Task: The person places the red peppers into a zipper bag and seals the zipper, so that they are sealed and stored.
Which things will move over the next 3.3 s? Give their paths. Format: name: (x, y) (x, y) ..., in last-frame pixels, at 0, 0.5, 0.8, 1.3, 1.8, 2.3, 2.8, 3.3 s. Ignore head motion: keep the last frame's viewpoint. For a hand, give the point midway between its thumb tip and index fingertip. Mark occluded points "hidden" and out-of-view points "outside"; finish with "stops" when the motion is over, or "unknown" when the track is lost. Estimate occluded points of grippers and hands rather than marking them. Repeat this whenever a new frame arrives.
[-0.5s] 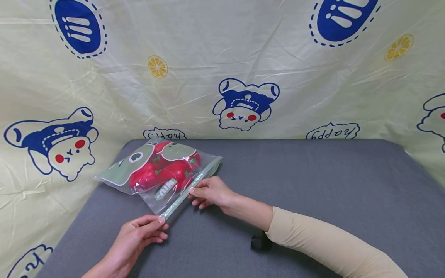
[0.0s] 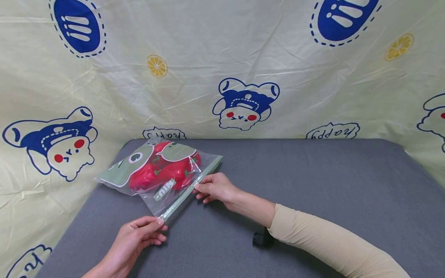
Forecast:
right hand: (203, 187) (207, 180) (210, 177) (214, 172) (217, 168) (219, 165) (222, 162) (226, 158)

